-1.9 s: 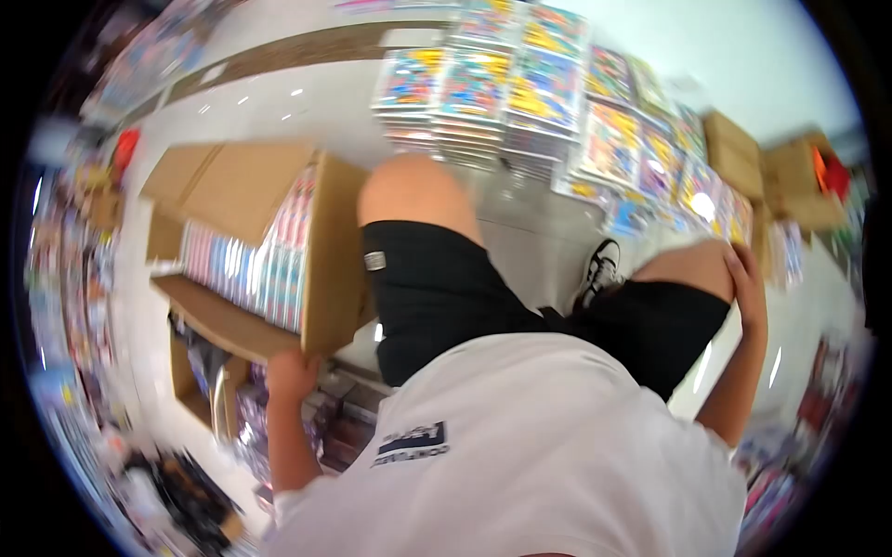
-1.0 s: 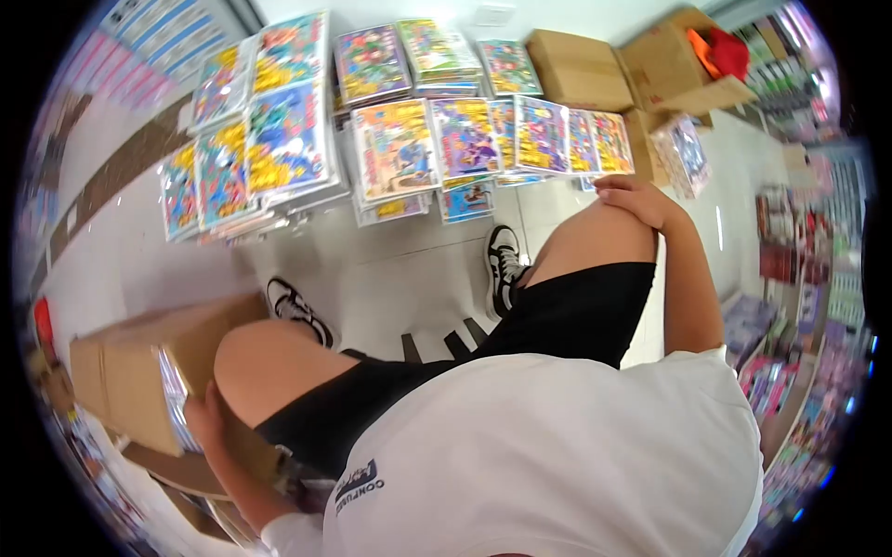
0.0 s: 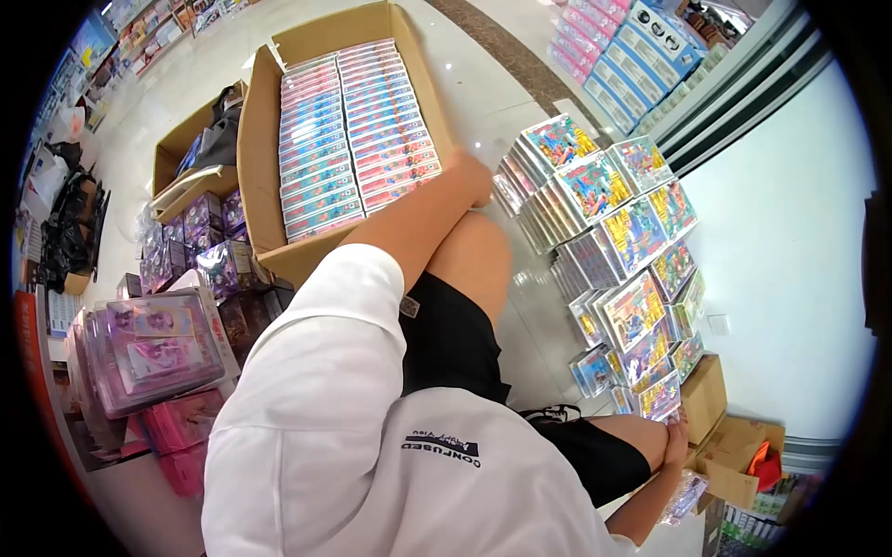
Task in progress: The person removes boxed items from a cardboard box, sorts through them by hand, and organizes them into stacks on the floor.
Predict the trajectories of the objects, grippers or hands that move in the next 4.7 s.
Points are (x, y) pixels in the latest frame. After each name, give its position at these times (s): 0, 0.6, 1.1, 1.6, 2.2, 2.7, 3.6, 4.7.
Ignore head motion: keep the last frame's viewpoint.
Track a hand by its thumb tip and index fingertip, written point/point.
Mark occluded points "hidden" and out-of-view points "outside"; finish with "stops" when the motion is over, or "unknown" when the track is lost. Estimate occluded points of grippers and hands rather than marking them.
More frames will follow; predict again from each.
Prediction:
stack of pink game boxes: (400, 188) (400, 188) (400, 188) (400, 188) (396, 185) (401, 190) (402, 191) (416, 199)
pair of pink game boxes: (393, 156) (393, 156) (393, 156) (393, 156) (390, 160) (388, 161) (387, 163) (434, 114)
left hand: (477, 197)/(473, 186) (439, 151)/(442, 133) (383, 218)/(389, 154) (392, 239)/(400, 177) (389, 228)/(390, 171) (399, 227)/(397, 172) (399, 229)/(409, 172) (404, 228)/(401, 185)
right hand: (673, 421)/(670, 417) (674, 425)/(668, 419) (649, 284)/(652, 275) (398, 165)/(415, 153) (415, 171)/(404, 153) (415, 161)/(403, 153) (415, 163)/(393, 139) (459, 131)/(487, 107)

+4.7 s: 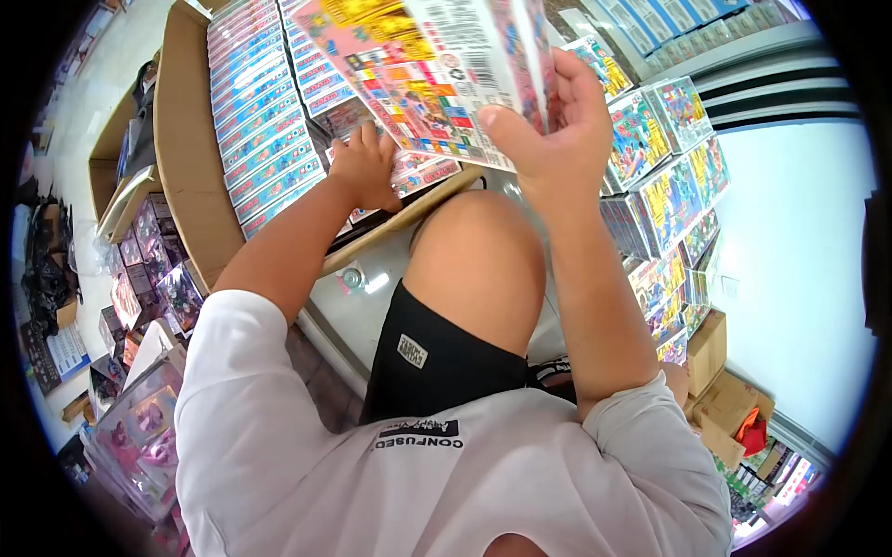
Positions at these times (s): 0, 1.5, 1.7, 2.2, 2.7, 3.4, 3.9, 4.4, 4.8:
stack of pink game boxes: (404, 170) (629, 415) (648, 419) (678, 405) (695, 367) (686, 360) (682, 365) stops
pair of pink game boxes: (432, 70) (690, 436) (658, 432) (708, 384) (669, 319) (659, 318) (685, 335) (666, 322) (658, 314)
left hand: (392, 205)/(380, 144) (596, 414)/(624, 355) (634, 418)/(651, 365) (672, 415)/(681, 365) (689, 360)/(689, 334) (677, 352)/(662, 326) (669, 357)/(650, 333) (659, 358)/(642, 335) (661, 362)/(647, 334)
right hand: (486, 109)/(532, 57) (679, 473)/(698, 423) (657, 464)/(664, 418) (702, 406)/(704, 386) (665, 332)/(663, 325) (661, 331)/(653, 329) (701, 343)/(703, 339) (658, 322)/(666, 321) (648, 327)/(651, 343)

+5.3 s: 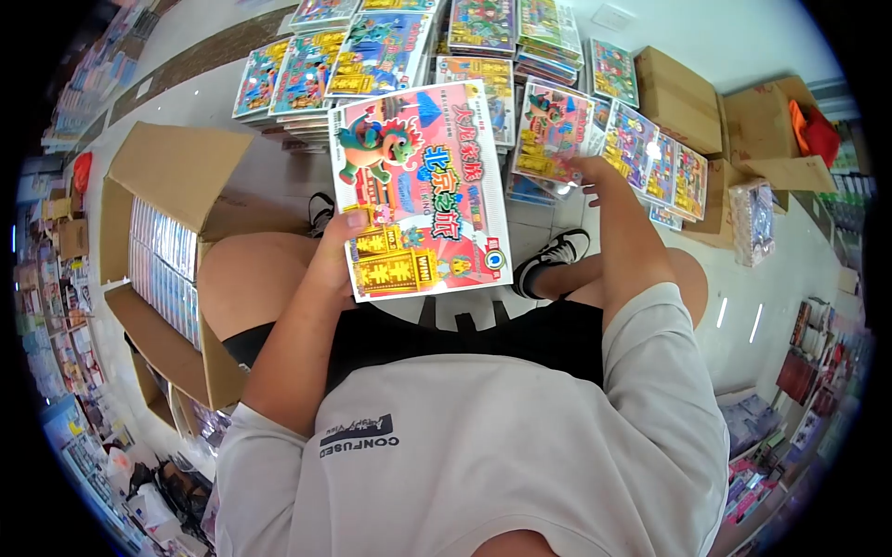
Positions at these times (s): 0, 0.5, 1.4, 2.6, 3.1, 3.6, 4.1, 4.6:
stack of pink game boxes: (421, 192) (421, 193) (421, 195) (449, 202) (467, 202) (468, 205) (463, 200) (505, 103)
pair of pink game boxes: (552, 132) (558, 131) (548, 120) (545, 126) (545, 141) (546, 149) (553, 138) (551, 140)
right hand: (560, 159)/(575, 167) (572, 150)/(568, 178) (570, 142)/(570, 154) (549, 116)/(555, 90) (554, 135)/(552, 87) (556, 143)/(543, 92) (560, 129)/(576, 104) (594, 77)/(542, 94)

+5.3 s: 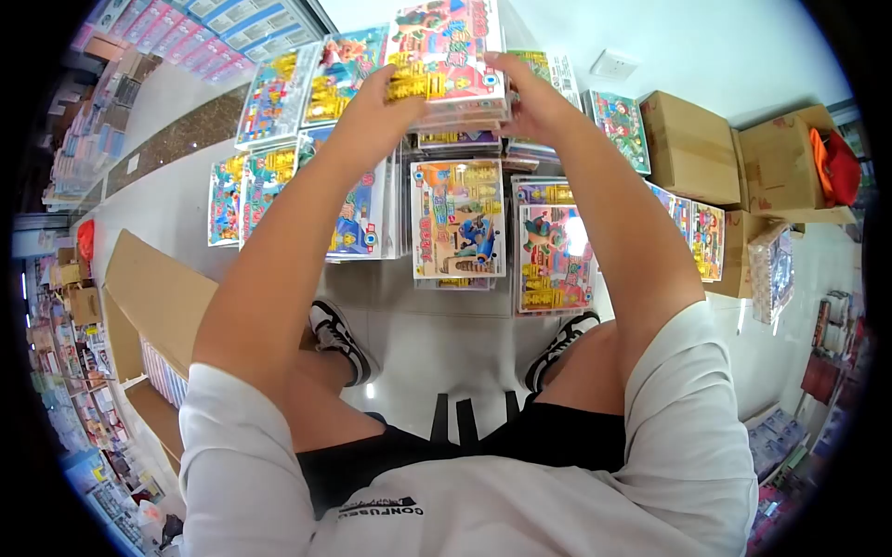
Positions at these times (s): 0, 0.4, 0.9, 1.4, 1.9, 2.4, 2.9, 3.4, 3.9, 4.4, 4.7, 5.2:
stack of pink game boxes: (446, 58) (436, 91) stops
pair of pink game boxes: (555, 258) (555, 258) (555, 258) (551, 258) (549, 261) (549, 261) (549, 261) (575, 224) (564, 241) (559, 251) stops
pair of green game boxes: (546, 72) (546, 72) (546, 72) (546, 72) (546, 72) (546, 72) (546, 72) (546, 72) (546, 72) (577, 119) (579, 117) (593, 92)
stack of purple game boxes: (546, 195) (546, 195) (546, 195) (546, 195) (537, 206) (538, 217) (539, 228) (533, 218) (524, 208) stops
left hand: (425, 103)/(392, 69) (443, 287)/(454, 254) (466, 309)/(465, 281) (476, 299)/(472, 280) (503, 273)/(524, 275) (510, 257)/(527, 264) (499, 282)/(535, 301) (503, 253)/(538, 271) (539, 269)/(551, 274) (535, 307)/(524, 312) (472, 356)/(456, 342) (494, 358)/(492, 317)
right hand: (490, 53)/(480, 71) (477, 80)/(485, 86) (576, 285)/(587, 284) (582, 299)/(583, 287) (542, 206)/(551, 174) (544, 213)/(555, 185) (548, 211)/(555, 188) (590, 177)/(593, 178) (544, 214)/(548, 179) (586, 136)/(582, 162) (591, 133)/(584, 149) (665, 124)/(631, 125)

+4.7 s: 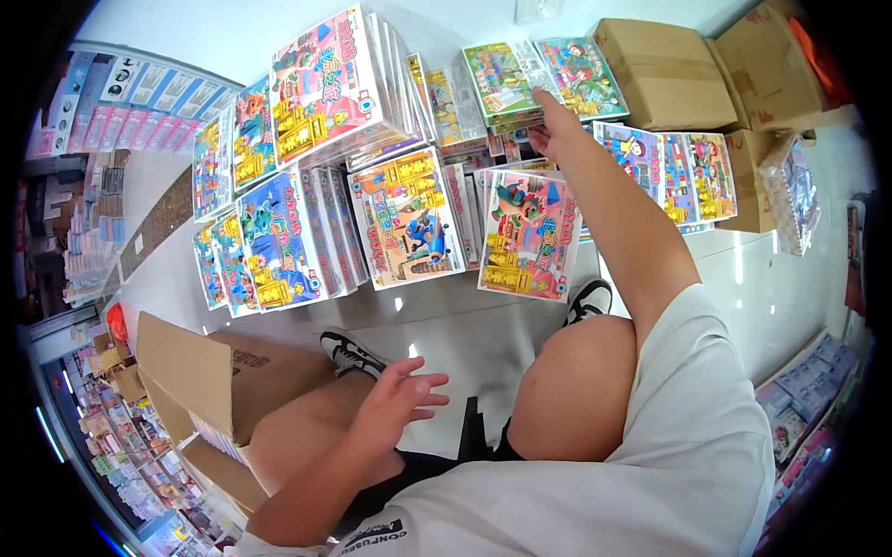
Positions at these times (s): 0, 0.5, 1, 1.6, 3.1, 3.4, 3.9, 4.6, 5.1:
pair of green game boxes: (510, 78) (486, 48) (296, 86) (316, 94) (320, 79) (319, 90) (356, 66) stops
orange airplane game box: (407, 219) (407, 219) (407, 219) (407, 219) (407, 219) (407, 219) (407, 219) (432, 209) (442, 206)
left hand: (425, 382)/(422, 362) (433, 387)/(428, 343) (309, 147)/(271, 105) (301, 147)/(273, 96) (224, 157)/(244, 144) (228, 172)/(243, 155) (297, 198)/(303, 188) (434, 189)/(404, 193) (363, 168)/(384, 158)
right hand: (534, 90)/(534, 110) (585, 52)/(549, 69) (339, 92)/(391, 110) (499, 158)/(504, 96) (449, 106)/(462, 117) (453, 102)/(453, 122) (448, 101)/(469, 119) (443, 101)/(479, 113) (442, 101)/(476, 112)

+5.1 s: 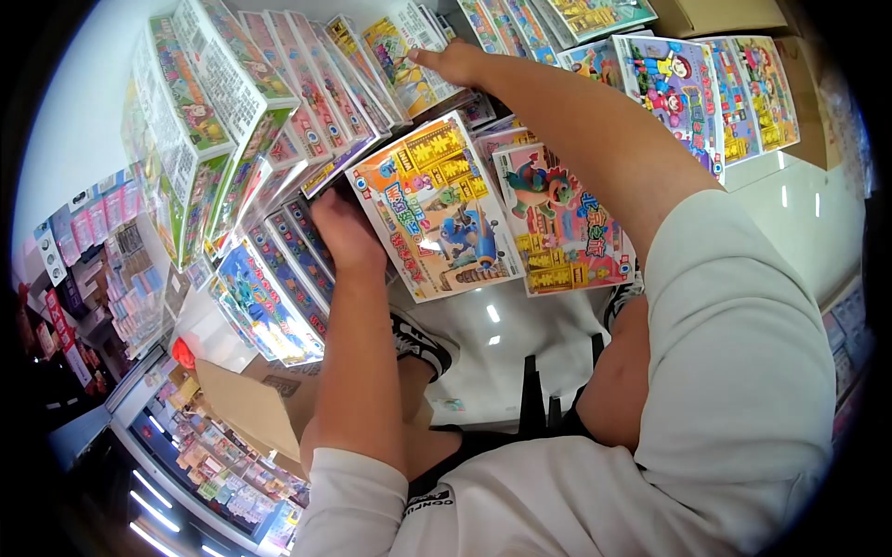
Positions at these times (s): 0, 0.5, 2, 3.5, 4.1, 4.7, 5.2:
stack of pink game boxes: (300, 109) (315, 112) (393, 77) (386, 94) (372, 98) stops
pair of green game boxes: (206, 123) (209, 129) (293, 66) (342, 65) (308, 67) stops
orange airplane game box: (435, 209) (455, 222) (455, 222) (455, 222) (455, 222) (463, 236) (462, 245)
purple and green game box stack: (341, 159) (347, 160) (308, 131) (325, 156) (345, 150) stops
left hand: (329, 186)/(351, 158) (347, 179)/(355, 163) (381, 153)/(379, 134) (406, 135)/(384, 134) (390, 168)/(369, 163) (467, 233)/(397, 196) (465, 246)/(401, 224)
right hand: (402, 56)/(454, 48) (403, 55)/(448, 54) (447, 23)/(440, 20) (419, 0)/(404, 17) (474, 81)/(468, 76) (485, 122)/(494, 113) (471, 159)/(486, 152)

